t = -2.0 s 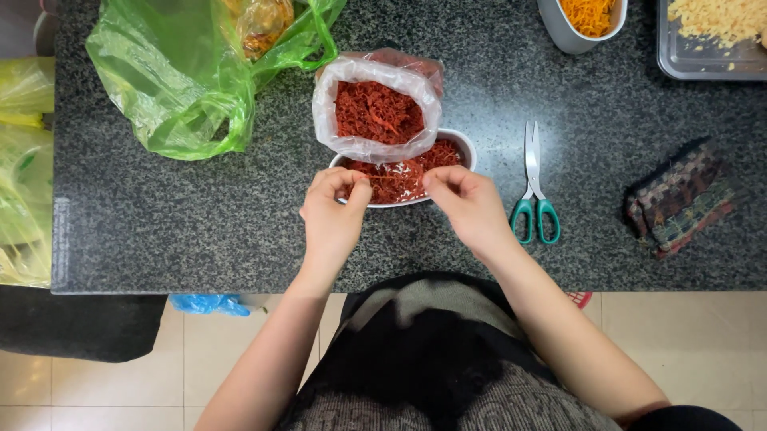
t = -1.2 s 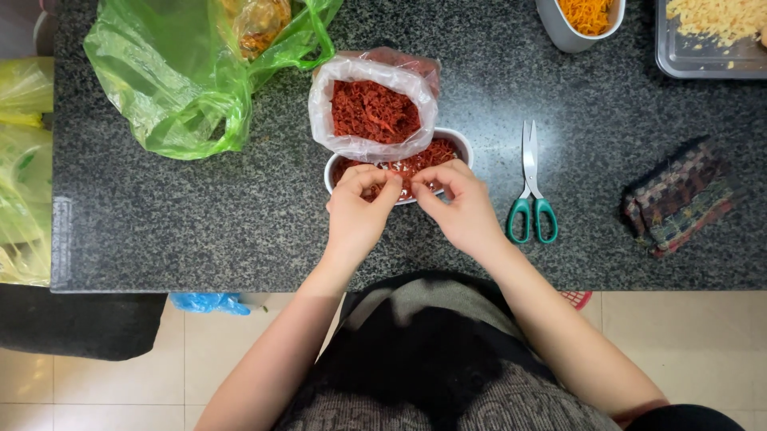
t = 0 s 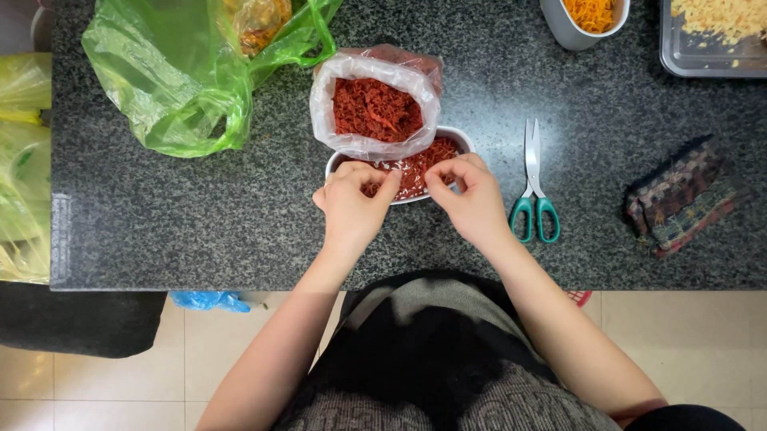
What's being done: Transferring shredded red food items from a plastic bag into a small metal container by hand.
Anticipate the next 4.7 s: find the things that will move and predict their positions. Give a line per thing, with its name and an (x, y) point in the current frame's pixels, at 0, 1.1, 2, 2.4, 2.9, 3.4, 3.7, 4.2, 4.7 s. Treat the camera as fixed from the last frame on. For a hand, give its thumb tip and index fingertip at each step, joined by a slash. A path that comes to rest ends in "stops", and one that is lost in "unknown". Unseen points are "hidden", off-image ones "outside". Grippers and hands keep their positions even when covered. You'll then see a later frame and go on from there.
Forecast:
red dried meat strip: (380, 120) (380, 120) (380, 120) (383, 124) (382, 162) (392, 170) (393, 172) (410, 180) (416, 181)
left hand: (398, 177)/(390, 185) (406, 187)/(403, 188) (378, 186)/(378, 180) (380, 187)/(381, 180) (383, 170)/(386, 165) (399, 181)/(397, 180) (397, 184)/(396, 182) (408, 189)/(408, 188) (407, 190)/(405, 186)
right hand: (427, 181)/(429, 175) (412, 187)/(412, 182) (432, 177)/(430, 171) (400, 140)/(405, 136) (405, 178)/(409, 176) (412, 189)/(418, 186) (409, 187)/(414, 181) (418, 184)/(419, 178) (429, 179)/(429, 176)

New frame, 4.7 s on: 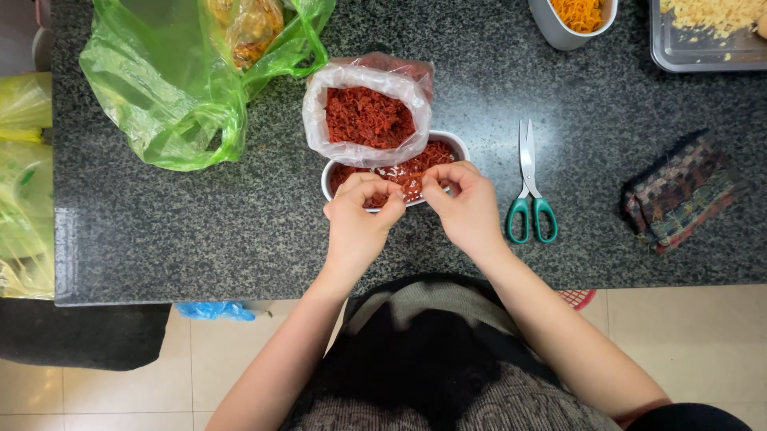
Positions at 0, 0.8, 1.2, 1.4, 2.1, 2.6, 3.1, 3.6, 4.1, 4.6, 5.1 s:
red dried meat strip: (411, 187) (434, 164) (411, 182) (409, 186) (408, 182) (404, 182) (397, 181) (398, 179) (402, 182) (404, 182) (395, 176)
left hand: (402, 196)/(400, 192) (385, 183)/(378, 188) (411, 186)/(414, 181) (409, 188)/(412, 187) (410, 192)/(404, 187) (403, 191)/(399, 192) (395, 188)/(395, 185) (397, 190)/(397, 183) (398, 190)/(396, 187) (394, 190)/(396, 187) (384, 188)/(386, 179)
right hand: (424, 184)/(424, 181) (441, 169)/(447, 180) (423, 185)/(422, 194) (418, 192)/(420, 201) (415, 186)/(417, 183) (411, 193)/(411, 187) (425, 181)/(434, 173) (404, 187)/(404, 176) (407, 186)/(406, 181) (418, 182)/(416, 179) (445, 167)/(447, 168)

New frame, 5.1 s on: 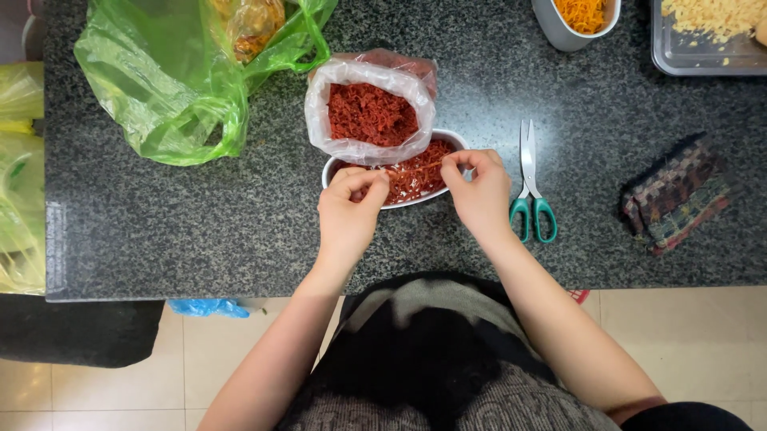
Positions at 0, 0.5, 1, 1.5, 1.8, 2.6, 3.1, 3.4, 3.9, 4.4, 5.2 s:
red dried meat strip: (395, 172) (381, 172) (392, 177) (402, 179) (399, 178) (372, 178) hidden hidden hidden hidden hidden
left hand: (385, 183)/(387, 174) (378, 177)/(378, 172) (383, 178)/(386, 176) (400, 190)/(395, 182) (399, 187)/(396, 182) (368, 184)/(366, 186) (382, 186)/(382, 180) (371, 183)/(369, 182) (359, 194)/(359, 181) (365, 200)/(363, 185) (350, 230)/(353, 211)
right hand: (446, 164)/(448, 165) (439, 168)/(447, 167) (407, 191)/(405, 182) (414, 188)/(407, 185) (406, 191)/(403, 187) (446, 178)/(449, 175) (426, 179)/(443, 184) (431, 182)/(437, 176) (440, 180)/(441, 175) (394, 173)/(392, 143) (420, 117)/(429, 112)

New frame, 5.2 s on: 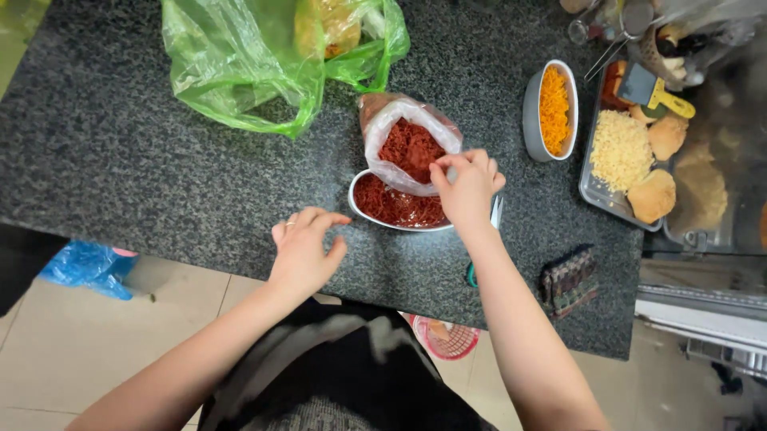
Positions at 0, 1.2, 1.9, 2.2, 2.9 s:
red dried meat strip: (429, 165) (427, 177) (421, 180) (416, 175) (413, 167)
left hand: (339, 242)/(347, 226) (420, 184)/(413, 185) (415, 185)/(410, 187) (407, 185)/(404, 186) (400, 176)/(399, 177)

